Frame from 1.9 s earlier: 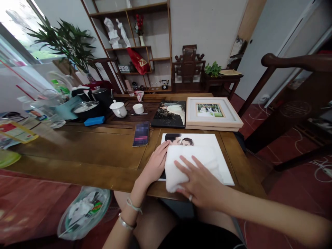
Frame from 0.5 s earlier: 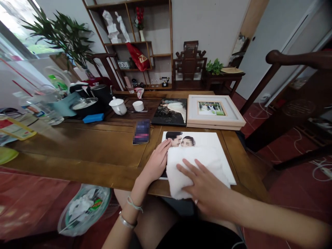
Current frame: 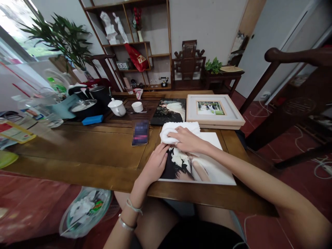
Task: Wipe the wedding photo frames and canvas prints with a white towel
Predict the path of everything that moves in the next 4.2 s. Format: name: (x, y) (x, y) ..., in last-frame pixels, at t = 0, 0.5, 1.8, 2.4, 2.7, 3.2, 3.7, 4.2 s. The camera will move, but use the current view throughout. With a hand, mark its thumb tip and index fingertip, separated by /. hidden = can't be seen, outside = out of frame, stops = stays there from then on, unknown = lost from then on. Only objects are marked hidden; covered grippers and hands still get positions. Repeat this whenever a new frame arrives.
white towel: (179, 133) (201, 134) (191, 163) (197, 178) (200, 137) (196, 175) (200, 137) (204, 154)
right hand: (179, 143)/(169, 141) (203, 143)/(193, 140) (188, 185)/(176, 178) (187, 202)/(177, 196) (199, 152)/(185, 146) (196, 201)/(181, 193) (197, 152)/(185, 146) (211, 175)/(193, 168)

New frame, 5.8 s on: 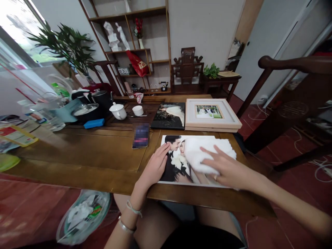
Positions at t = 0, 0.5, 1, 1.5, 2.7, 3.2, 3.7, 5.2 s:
white towel: (210, 155) (204, 177) (204, 140) (199, 154) (192, 174) (190, 164) (188, 140) (197, 142)
right hand: (215, 173)/(200, 167) (202, 203)/(189, 194) (205, 155)/(193, 150) (203, 172)/(189, 168) (177, 196)/(177, 193) (173, 184)/(172, 179) (186, 151)/(176, 150) (196, 160)/(183, 157)

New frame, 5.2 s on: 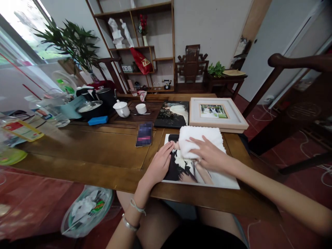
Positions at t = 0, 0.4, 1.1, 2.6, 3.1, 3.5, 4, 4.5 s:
white towel: (202, 142) (201, 156) (207, 163) (287, 180) (241, 193) (237, 178) (232, 162) (231, 162)
white wedding portrait print with yellow stand: (198, 159) (198, 159) (198, 159) (241, 140) (212, 152) (195, 153) stops
left hand: (171, 155)/(177, 145) (171, 155)/(177, 145) (171, 154)/(176, 144) (170, 154)/(163, 143) (175, 146)/(176, 144) (166, 139)/(168, 140) (170, 141)/(173, 142) (177, 150)/(168, 141)
right hand: (201, 160)/(187, 156) (207, 175)/(191, 173) (215, 187)/(195, 183) (248, 159)/(271, 152) (249, 169)/(253, 158) unknown

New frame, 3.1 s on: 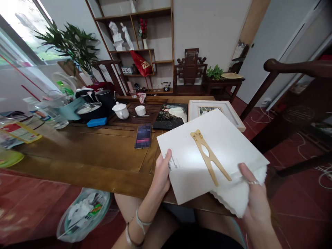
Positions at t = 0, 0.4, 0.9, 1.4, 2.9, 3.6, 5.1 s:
white towel: (238, 195) (234, 180) (230, 165) (228, 164) (216, 147) (216, 146) (200, 161)
white wedding portrait print with yellow stand: (210, 155) (193, 155) (191, 157) (191, 156) (194, 157) stops
left hand: (173, 148)/(174, 146) (164, 142)/(167, 142) (168, 143)/(172, 144) (176, 152)/(166, 144) (172, 156)/(174, 146) stops

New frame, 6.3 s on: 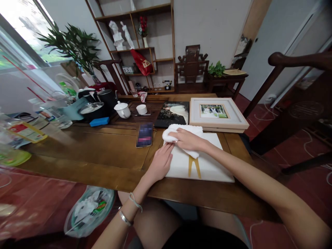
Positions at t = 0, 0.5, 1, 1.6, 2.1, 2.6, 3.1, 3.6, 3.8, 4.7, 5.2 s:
white towel: (184, 137) (211, 142) (215, 161) (205, 178) (198, 149) (196, 142) (196, 162) (197, 168) (197, 168) (212, 139) (223, 154)
right hand: (177, 141)/(171, 142) (208, 145)/(199, 143) (216, 171)/(199, 167) (214, 198)/(196, 199) (197, 167)/(183, 164) (198, 157)/(182, 152) (191, 178)/(178, 175) (190, 188)/(179, 183) (193, 184)/(181, 181) (213, 150)/(199, 145) (227, 164)/(208, 158)

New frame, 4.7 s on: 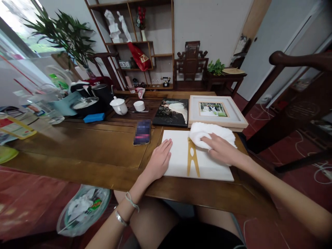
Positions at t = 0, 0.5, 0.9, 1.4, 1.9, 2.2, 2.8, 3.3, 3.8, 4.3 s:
white towel: (212, 138) (223, 153) (223, 159) (216, 142) (207, 162) (201, 144) (195, 144) (191, 144) (188, 137) (222, 154)
right hand: (212, 149)/(199, 143) (227, 163)/(207, 157) (231, 178)/(208, 172) (219, 155)/(202, 147) (223, 180)/(199, 177) (199, 162)/(184, 157) (188, 162)/(177, 157) (189, 157)/(178, 154) (183, 139)/(174, 138) (224, 167)/(206, 161)

